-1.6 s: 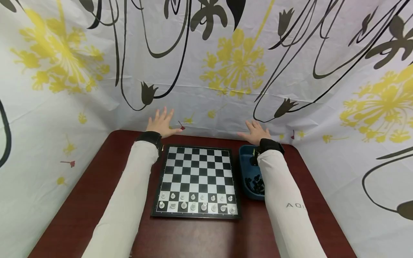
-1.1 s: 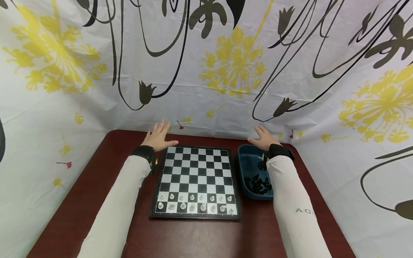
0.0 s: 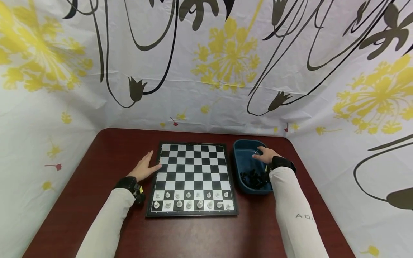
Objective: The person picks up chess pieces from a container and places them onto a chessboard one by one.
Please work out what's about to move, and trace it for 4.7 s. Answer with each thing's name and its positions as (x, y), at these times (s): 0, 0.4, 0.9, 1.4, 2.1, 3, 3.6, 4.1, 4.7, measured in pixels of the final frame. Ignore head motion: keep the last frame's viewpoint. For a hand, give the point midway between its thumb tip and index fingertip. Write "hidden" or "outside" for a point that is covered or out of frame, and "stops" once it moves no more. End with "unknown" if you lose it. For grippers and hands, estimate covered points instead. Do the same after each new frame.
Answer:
left hand: (158, 158) (159, 162) (161, 164) (162, 167) (160, 166) stops
right hand: (257, 152) (260, 161) (259, 168) (257, 175) (258, 176) (258, 175) (258, 175) (258, 175) (261, 172)

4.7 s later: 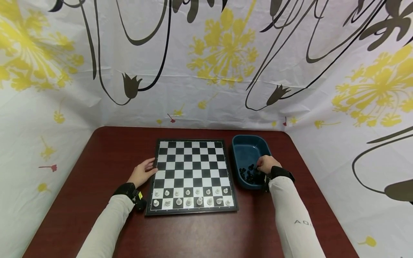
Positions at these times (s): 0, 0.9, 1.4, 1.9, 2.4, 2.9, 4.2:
black chess piece: (257, 166) (257, 152) (258, 149) (258, 147) (255, 142) (242, 140) (217, 140)
right hand: (260, 168) (261, 154) (261, 152) (263, 147) (258, 143) (245, 141) (221, 141)

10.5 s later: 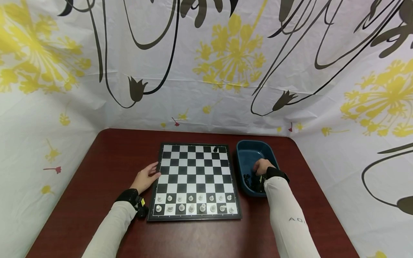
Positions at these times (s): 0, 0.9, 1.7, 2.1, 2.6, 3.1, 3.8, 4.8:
black chess piece: (255, 173) (258, 165) (261, 154) (257, 150) (245, 143) (227, 143) (210, 145) (206, 148)
right hand: (259, 174) (263, 166) (264, 154) (261, 150) (248, 143) (231, 142) (213, 144) (210, 147)

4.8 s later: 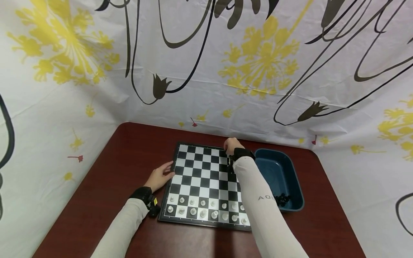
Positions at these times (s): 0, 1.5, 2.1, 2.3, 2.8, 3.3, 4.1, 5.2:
black chess piece: hidden hidden hidden hidden hidden hidden (269, 186) (280, 176)
right hand: (228, 152) (263, 147) (288, 155) (292, 158) (293, 168) (284, 177) (271, 187) (284, 176)

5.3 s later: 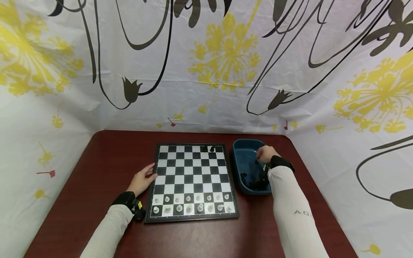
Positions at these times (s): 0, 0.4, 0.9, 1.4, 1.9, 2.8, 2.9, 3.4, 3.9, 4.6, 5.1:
black chess piece: (257, 161) (261, 152) (255, 148) (237, 145) (226, 144) (217, 148) stops
right hand: (261, 160) (265, 152) (259, 148) (241, 145) (229, 144) (221, 148) (221, 148) (221, 149) (228, 145) (248, 143) (259, 147)

